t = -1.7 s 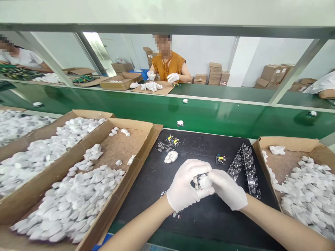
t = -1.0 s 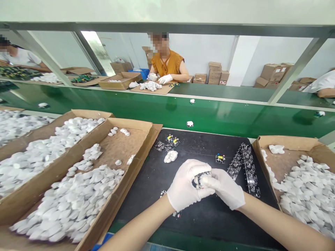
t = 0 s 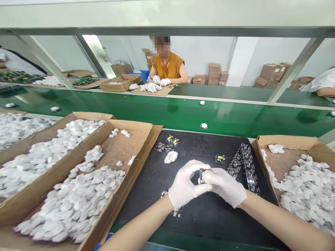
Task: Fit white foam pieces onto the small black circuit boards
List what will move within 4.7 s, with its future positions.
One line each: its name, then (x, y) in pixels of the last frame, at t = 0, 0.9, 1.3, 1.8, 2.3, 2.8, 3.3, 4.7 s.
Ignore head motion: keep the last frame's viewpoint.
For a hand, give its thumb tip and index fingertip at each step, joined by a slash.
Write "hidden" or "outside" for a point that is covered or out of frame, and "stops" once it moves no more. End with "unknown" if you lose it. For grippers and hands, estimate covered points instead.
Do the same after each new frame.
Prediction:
black circuit board with white foam: (206, 176) (192, 136) (205, 126) (212, 135) stops
large white foam lump: hidden (186, 169) (188, 166) (187, 165) (194, 169) (201, 176) (207, 167) (206, 170)
left hand: (213, 187)/(209, 169) (183, 146)/(187, 143) (194, 160)/(194, 156) (195, 154)/(195, 153) unknown
right hand: (202, 174)/(201, 182) (203, 138)/(203, 134) (209, 128)/(211, 125) (198, 134)/(194, 137) (198, 165)/(198, 156) (205, 170)/(205, 164) (214, 171)/(213, 160) (202, 175)/(205, 163)

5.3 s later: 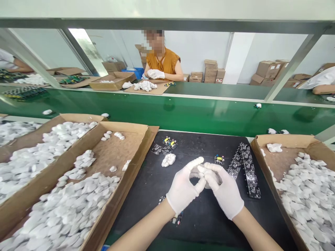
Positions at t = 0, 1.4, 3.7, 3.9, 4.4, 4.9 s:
large white foam lump: (207, 176) (207, 179) (198, 197) stops
small white foam lump: (168, 160) (168, 160) (186, 165) (193, 171) (196, 171) (184, 165)
left hand: (205, 179)/(202, 160) (205, 174)/(204, 167) (190, 167)/(181, 167) (198, 171)/(187, 170) (196, 167)/(190, 170) (181, 151)/(188, 150)
right hand: (205, 173)/(204, 166) (212, 167)/(206, 167) (198, 179)/(198, 165) (201, 178)/(202, 166) (208, 174)/(205, 170) (209, 174)/(206, 164)

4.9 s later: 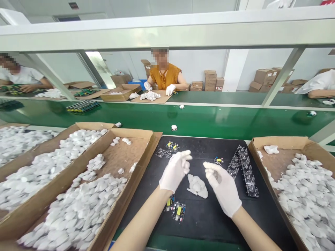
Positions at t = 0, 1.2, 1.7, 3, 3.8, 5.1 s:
small white foam lump: (185, 165) (174, 159) stops
black circuit board with yellow transformer: (219, 162) (219, 162) (214, 160) (204, 174) (205, 175) (206, 177)
left hand: (182, 152)/(189, 152) (198, 170)/(204, 164) (196, 162)/(201, 158) (210, 184)/(204, 163) (206, 183)/(203, 162) (208, 186)/(209, 165)
right hand: (208, 172)/(205, 164) (231, 154)/(227, 165) (211, 165)/(214, 163) (211, 176)/(206, 168) (214, 174)/(211, 170) (208, 174)/(206, 179)

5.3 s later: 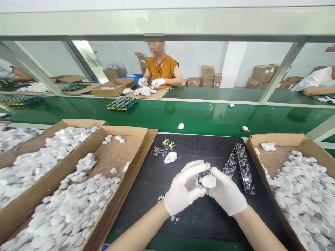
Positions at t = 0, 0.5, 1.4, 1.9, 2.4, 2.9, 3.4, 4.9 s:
small white foam piece: (209, 181) (207, 185) (208, 185) (209, 185) (205, 181) (206, 173) (206, 187) (205, 180)
left hand: (206, 189)/(206, 167) (206, 189)/(207, 170) (205, 188)/(207, 174) (206, 190)/(207, 173) (207, 195)/(204, 170) (206, 188)/(207, 165) (203, 189)/(210, 168) (207, 189)/(205, 165)
right hand: (211, 167)/(204, 178) (209, 172)/(205, 184) (209, 173)/(206, 184) (211, 174)/(204, 179) (202, 177)/(196, 183) (201, 176)/(200, 185) (202, 177)/(206, 191) (209, 168)/(199, 184)

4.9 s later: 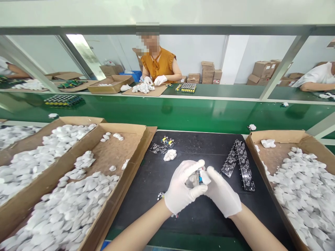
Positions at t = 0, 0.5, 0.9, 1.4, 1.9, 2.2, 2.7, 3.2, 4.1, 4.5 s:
left hand: (207, 186)/(204, 162) (210, 187)/(207, 166) (207, 184)/(205, 164) (209, 185)/(207, 166) (207, 187)/(201, 159) (208, 186)/(206, 165) (209, 190)/(208, 167) (210, 191)/(209, 170) (204, 191)/(208, 161) (209, 196)/(211, 166)
right hand: (208, 165)/(199, 181) (200, 176)/(203, 185) (205, 173)/(203, 185) (201, 174)/(199, 186) (202, 171)/(203, 182) (203, 171)/(202, 183) (203, 174)/(198, 187) (203, 174)/(201, 184) (202, 180)/(203, 185) (200, 181)/(199, 189)

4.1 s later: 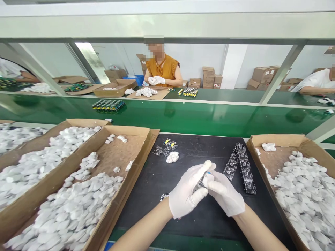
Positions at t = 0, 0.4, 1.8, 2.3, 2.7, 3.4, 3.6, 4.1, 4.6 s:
small white foam piece: (208, 180) (209, 180) (207, 180) (208, 185) (208, 191) (206, 182) (208, 182) (207, 184) (209, 186)
left hand: (207, 192)/(210, 162) (212, 196)/(214, 168) (211, 189)/(208, 169) (210, 204)/(209, 172) (206, 206)/(212, 178) (209, 190)/(209, 171) (209, 188)/(211, 170) (213, 194)/(211, 171) (213, 199)/(213, 173)
right hand: (205, 181)/(205, 186) (203, 182)/(202, 190) (206, 175)/(206, 189) (203, 179)/(209, 192) (207, 176)/(213, 195) (211, 169)/(204, 184) (210, 174)/(209, 190) (206, 179)/(204, 190) (209, 177)/(212, 196)

